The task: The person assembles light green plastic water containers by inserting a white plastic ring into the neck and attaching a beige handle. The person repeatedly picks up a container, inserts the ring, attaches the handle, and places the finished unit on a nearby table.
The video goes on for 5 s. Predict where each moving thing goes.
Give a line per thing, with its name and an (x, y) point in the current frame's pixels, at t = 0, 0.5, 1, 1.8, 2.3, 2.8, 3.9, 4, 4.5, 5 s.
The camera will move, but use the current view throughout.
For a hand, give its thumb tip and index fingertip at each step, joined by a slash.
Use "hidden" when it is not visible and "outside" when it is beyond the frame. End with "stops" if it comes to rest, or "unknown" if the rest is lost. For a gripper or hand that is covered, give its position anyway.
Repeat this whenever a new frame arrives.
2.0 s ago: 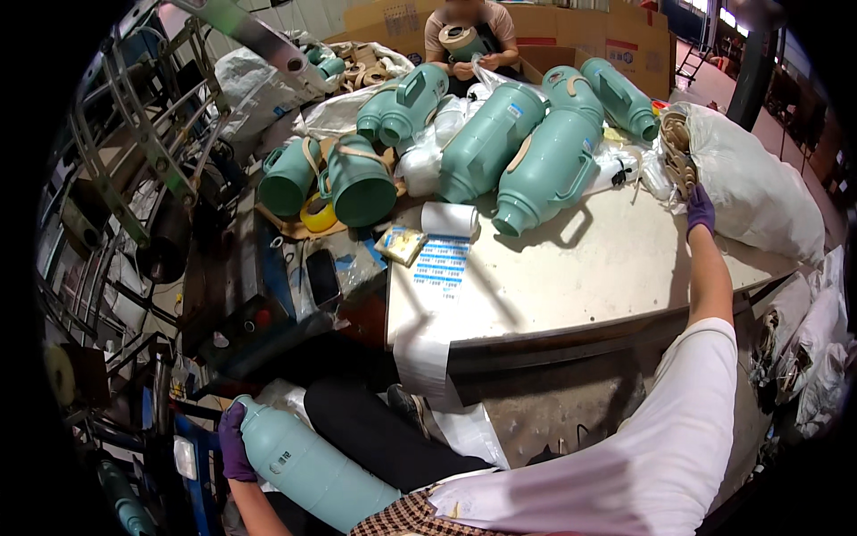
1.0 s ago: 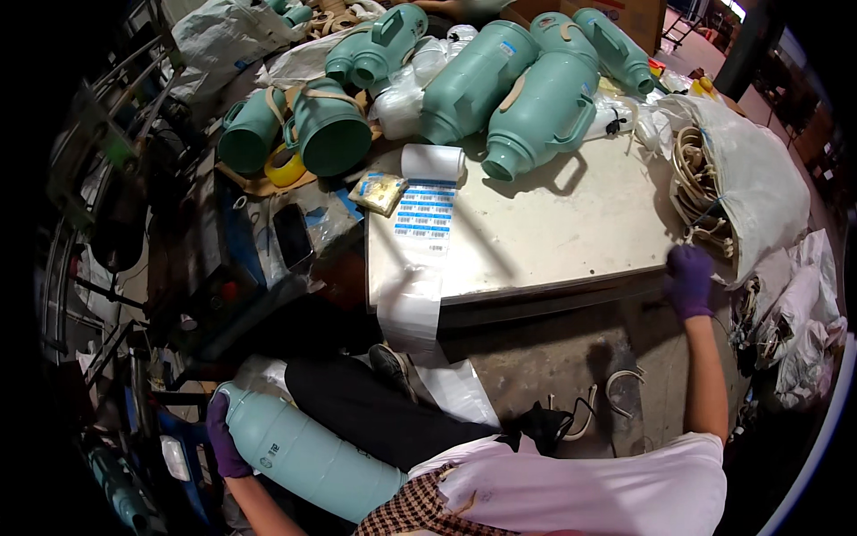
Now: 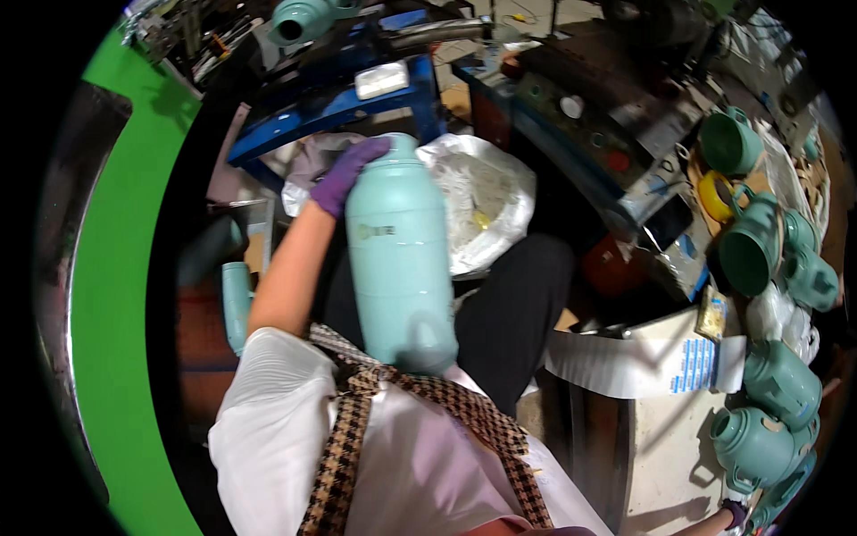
light green plastic container: (400, 255) (428, 264) (385, 255) (422, 256) (439, 278) (448, 256) (811, 412) (826, 402) (828, 372) (828, 372)
light green plastic container: (305, 17) (305, 17) (305, 17) (305, 17) (305, 17) (305, 17) (269, 44) (255, 65) (599, 18) hidden
beige curved handle: hidden hidden (401, 83) (448, 69) (422, 94) (403, 310) hidden hidden hidden hidden
left hand: (391, 141)/(404, 149) (436, 152)/(445, 156) (369, 160)/(375, 154) (387, 173)/(404, 135) (364, 182)/(397, 145) (350, 250)/(366, 222) (265, 98)/(242, 55) (236, 136)/(200, 101) (545, 36)/(545, 21) (580, 35)/(591, 52)
right hand: (735, 493)/(742, 504) (736, 471)/(746, 460) (454, 147)/(424, 162) (483, 171)/(459, 132) (493, 182)/(461, 151) (466, 207)/(454, 162) (756, 453)/(768, 462) (780, 444)/(789, 459) (686, 400)/(710, 398) (684, 409)/(705, 407)

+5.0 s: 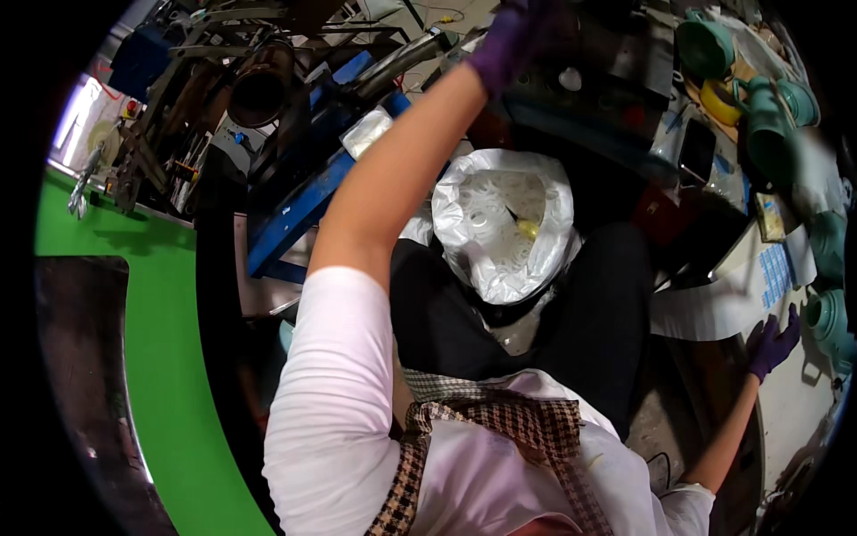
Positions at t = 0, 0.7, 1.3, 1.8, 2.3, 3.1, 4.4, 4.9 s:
yellow-handled knife: (526, 226) (534, 233) (524, 219) (696, 313) hidden hidden hidden hidden
left hand: (543, 6)/(558, 18) (519, 238)/(523, 227) (517, 208)/(524, 194) (523, 207)/(535, 177) (506, 247)/(516, 236) (494, 262)/(498, 249) (480, 260)/(483, 250) (484, 262)/(487, 251)
right hand: (777, 317)/(793, 305) (783, 319)/(791, 308) (677, 285)/(683, 259) (705, 312)/(686, 303) unknown

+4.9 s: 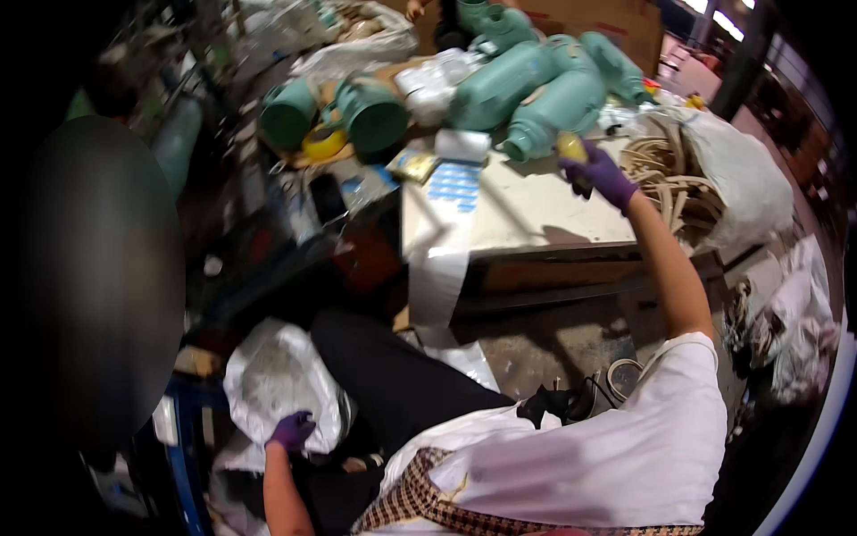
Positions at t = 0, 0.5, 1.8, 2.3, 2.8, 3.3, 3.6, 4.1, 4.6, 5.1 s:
light green plastic container: outside outside outside outside outside outside outside outside outside (262, 486)
yellow-handled knife: (572, 147) hidden (518, 188) stops
white plastic ring: hidden hidden hidden hidden hidden (291, 478) (301, 491) outside hidden hidden
left hand: (314, 425)/(309, 416) (255, 510)/(243, 500) outside/(278, 535) (331, 520)/(286, 508) outside outside outside (325, 530)/(252, 535) (332, 519)/(275, 509) (379, 533)/(374, 516)
right hand: (567, 165)/(560, 153) (464, 175)/(458, 157) outside (347, 513)/(323, 511) (342, 383)/(337, 380) (290, 467)/(279, 463) (323, 497)/(310, 498) (320, 533)/outside (336, 522)/(320, 529) (426, 237)/(418, 233)

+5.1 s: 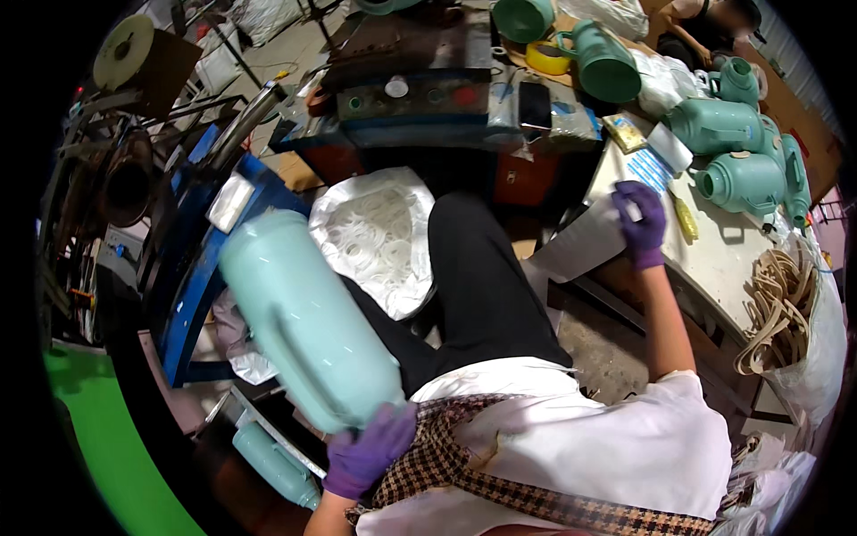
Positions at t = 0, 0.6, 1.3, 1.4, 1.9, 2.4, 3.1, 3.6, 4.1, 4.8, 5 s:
light green plastic container: (388, 4) (388, 4) (388, 4) (388, 4) (388, 4) (388, 4) (388, 4) (347, 32) (337, 315) (378, 309) (372, 314)
light green plastic container: (311, 322) (333, 317) (317, 334) (317, 333) (292, 373) (117, 274) (110, 181) (102, 249) stops
small blue and white sticker: hidden (563, 182) (313, 273) (317, 267) (357, 229) hidden hidden hidden hidden hidden hidden
left hand: (389, 430)/(400, 412) (417, 416)/(428, 387) (429, 415)/(432, 388) (432, 416)/(434, 387) (378, 423)/(311, 404) (155, 322)/(118, 326) (167, 225)/(159, 157) (345, 307)/(301, 280) (222, 233)/(237, 220) (296, 192)/(318, 189) (278, 213)/(306, 202)
right hand: (620, 197)/(618, 190) (572, 179)/(567, 173) (303, 263)/(319, 258) (310, 262)/(317, 244) (355, 211)/(352, 196) (383, 253)/(375, 248) (388, 153)/(362, 118) (362, 120)/(365, 116) (704, 260)/(708, 241) (773, 241)/(780, 238) (791, 243)/(793, 248)

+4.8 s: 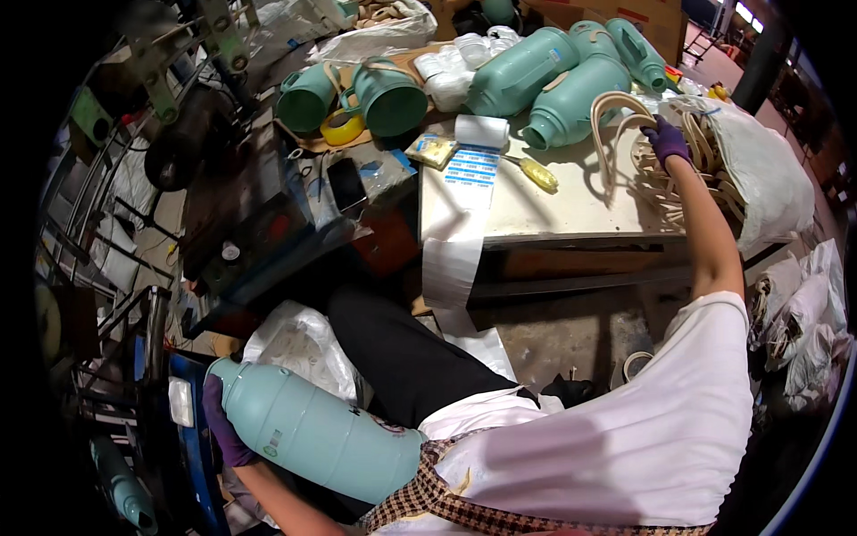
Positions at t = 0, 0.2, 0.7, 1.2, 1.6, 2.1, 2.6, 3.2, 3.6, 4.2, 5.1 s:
light green plastic container: (319, 431) (317, 438) (314, 428) (293, 476) (294, 472) (317, 455) (319, 486) (533, 31) (562, 16) (562, 16) hidden
light green plastic container: (123, 482) (123, 482) (123, 482) (123, 482) (123, 482) (123, 482) (123, 482) (99, 427) (154, 479) (135, 191) hidden
beige curved handle: (619, 99) (635, 99) (231, 239) (162, 402) (138, 372) (171, 382) (327, 404) (549, 28) hidden hidden hidden
left hand: (210, 380)/(224, 367) (209, 400)/(223, 381) (214, 387)/(220, 362) (202, 450)/(199, 415) (182, 479)/(173, 425) (225, 455)/(217, 421) (312, 482)/(292, 474) (119, 426)/(110, 401) outside/(173, 535) (176, 188)/(163, 188) outside
right hand: (645, 127)/(651, 118) (666, 112)/(672, 113) (325, 273)/(307, 213) (207, 392)/(175, 360) (218, 388)/(175, 329) (226, 320)/(208, 361) (237, 344)/(224, 377) (603, 85)/(581, 77) (557, 50)/(564, 40) (505, 176)/(501, 145) (336, 369)/(300, 342)

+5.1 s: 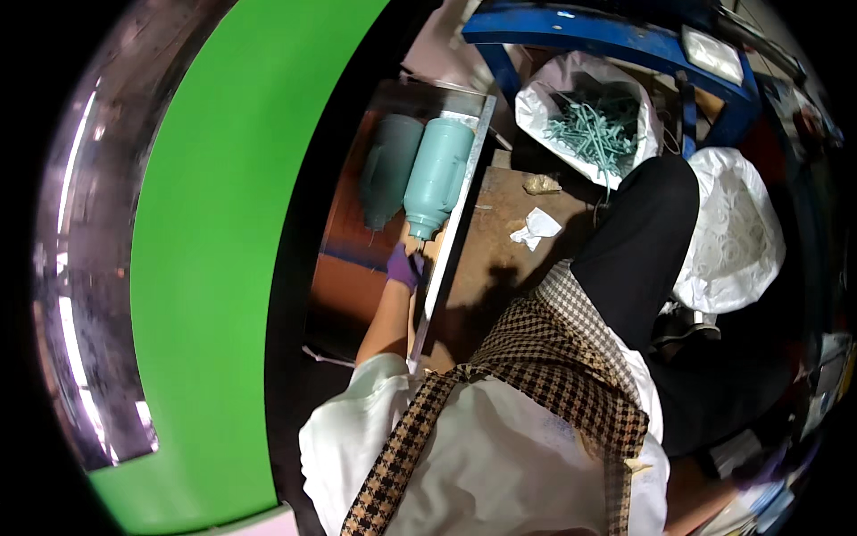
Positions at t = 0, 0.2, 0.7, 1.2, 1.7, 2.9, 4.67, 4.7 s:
light green plastic container: (438, 176) (443, 174) (423, 180) (574, 221) (593, 218) (584, 234) (587, 209) (592, 214)
left hand: (398, 239)/(409, 246) (400, 228)/(420, 229) (369, 172)/(362, 165) (596, 286)/(637, 192) (603, 309)/(656, 264) (569, 275)/(555, 167) (632, 307)/(682, 259) (633, 304)/(681, 264)
right hand: (764, 392)/(797, 365) (735, 370)/(778, 298) (689, 289)/(688, 264) (618, 312)/(625, 282) (599, 303)/(600, 287) (726, 230)/(731, 229) (632, 319)/(629, 295) (627, 324)/(626, 299)

